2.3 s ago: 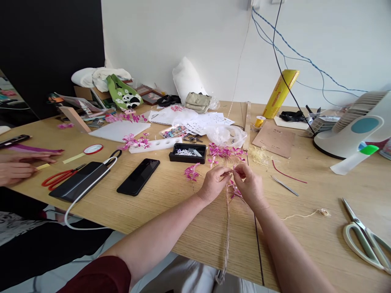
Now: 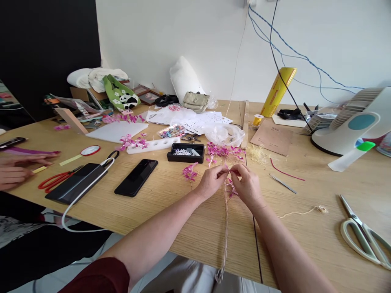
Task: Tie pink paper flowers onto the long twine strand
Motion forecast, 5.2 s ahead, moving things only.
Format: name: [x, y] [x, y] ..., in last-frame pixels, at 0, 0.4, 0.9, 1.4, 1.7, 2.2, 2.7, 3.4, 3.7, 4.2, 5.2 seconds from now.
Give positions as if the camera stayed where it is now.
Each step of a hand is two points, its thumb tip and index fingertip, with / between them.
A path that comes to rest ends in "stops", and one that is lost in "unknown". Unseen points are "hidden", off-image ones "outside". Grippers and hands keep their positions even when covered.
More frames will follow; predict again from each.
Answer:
left hand: [229, 173]/[231, 174] [228, 171]/[230, 174] [229, 171]/[230, 171] [228, 171]/[229, 169] [229, 170]/[230, 168] [227, 169]/[228, 169] [226, 171]/[228, 171] [222, 166]/[223, 166] [227, 169]/[228, 168] stops
right hand: [234, 172]/[230, 174] [234, 170]/[231, 173] [231, 171]/[229, 172] [231, 171]/[231, 173] [230, 171]/[230, 173] [229, 172]/[229, 170] [237, 168]/[236, 171] [238, 179]/[236, 181] [236, 171]/[235, 167] [231, 172]/[230, 173] [235, 173]/[234, 168]

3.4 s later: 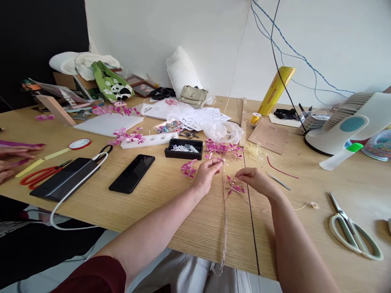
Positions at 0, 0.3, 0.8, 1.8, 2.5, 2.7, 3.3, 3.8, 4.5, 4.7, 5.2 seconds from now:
left hand: [223, 164]/[223, 164] [228, 167]/[228, 166] [230, 168]/[231, 168] [228, 169]/[230, 168] [231, 168]/[231, 171] [230, 169]/[231, 171] [229, 170]/[231, 171] [228, 167]/[229, 170] [230, 169]/[232, 171] [229, 169]/[229, 172] [225, 166]/[226, 168]
right hand: [238, 177]/[235, 179] [236, 169]/[236, 165] [231, 169]/[230, 171] [236, 171]/[235, 166] [232, 169]/[230, 171] [232, 169]/[230, 171] [236, 167]/[234, 169] [232, 168]/[231, 169] [232, 169]/[230, 171] [242, 165]/[239, 167] [236, 180]/[234, 184]

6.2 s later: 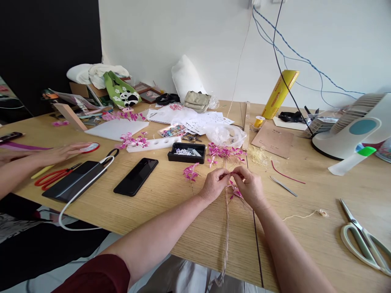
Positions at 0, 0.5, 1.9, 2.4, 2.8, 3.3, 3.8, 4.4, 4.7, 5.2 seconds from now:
left hand: [231, 175]/[233, 177] [231, 176]/[231, 178] [230, 171]/[232, 173] [231, 174]/[230, 179] [221, 165]/[226, 170] [232, 173]/[233, 176] [224, 167]/[223, 169] [222, 164]/[223, 168] [216, 160]/[216, 164] [217, 160]/[217, 163]
right hand: [235, 174]/[233, 176] [244, 168]/[243, 169] [233, 173]/[231, 173] [245, 167]/[243, 170] [250, 166]/[248, 166] [236, 171]/[235, 170] [226, 175]/[227, 177] [232, 173]/[233, 178] [238, 172]/[239, 176] [252, 169]/[245, 164]

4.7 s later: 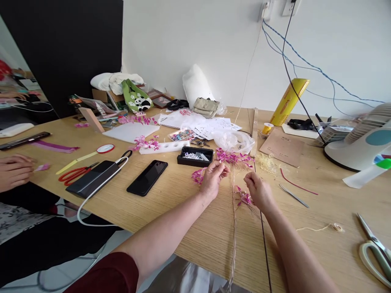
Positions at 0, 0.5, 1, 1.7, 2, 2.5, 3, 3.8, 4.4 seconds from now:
thin cream string with bundled end: [323, 229] [323, 229] [323, 229] [323, 229] [323, 229] [323, 229] [323, 229] [326, 215] [317, 210]
left hand: [226, 165]/[225, 169] [227, 165]/[226, 169] [237, 174]/[235, 178] [229, 167]/[228, 171] [227, 166]/[227, 170] [227, 165]/[226, 169] [231, 164]/[230, 171] [241, 165]/[239, 170] [245, 179]/[247, 180]
right hand: [246, 178]/[247, 183] [261, 176]/[254, 171] [236, 179]/[237, 180] [240, 180]/[241, 185] [240, 182]/[239, 186] [243, 183]/[242, 189] unknown

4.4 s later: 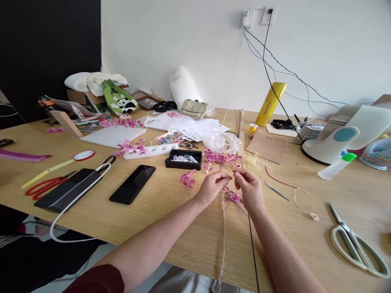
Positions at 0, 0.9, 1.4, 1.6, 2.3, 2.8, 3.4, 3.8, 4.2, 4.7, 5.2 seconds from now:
left hand: [231, 179]/[233, 179] [227, 177]/[230, 174] [228, 180]/[227, 177] [228, 179]/[227, 174] [218, 170]/[217, 174] [218, 169]/[217, 172] [216, 167]/[215, 170] [216, 167]/[215, 171] [222, 171]/[219, 177] stops
right hand: [234, 173]/[233, 173] [225, 178]/[227, 181] [222, 181]/[225, 182] [223, 180]/[225, 182] [220, 181]/[222, 184] [223, 180]/[224, 184] [225, 177]/[227, 182] [231, 174]/[232, 176] [223, 181]/[222, 180] [224, 178]/[224, 183] [223, 178]/[225, 183]

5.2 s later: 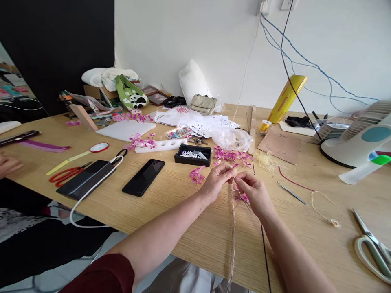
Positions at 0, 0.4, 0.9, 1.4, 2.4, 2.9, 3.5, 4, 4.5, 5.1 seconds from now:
left hand: [236, 170]/[234, 176] [236, 171]/[234, 177] [233, 168]/[233, 174] [230, 167]/[230, 171] [229, 165]/[227, 169] [237, 172]/[235, 177] stops

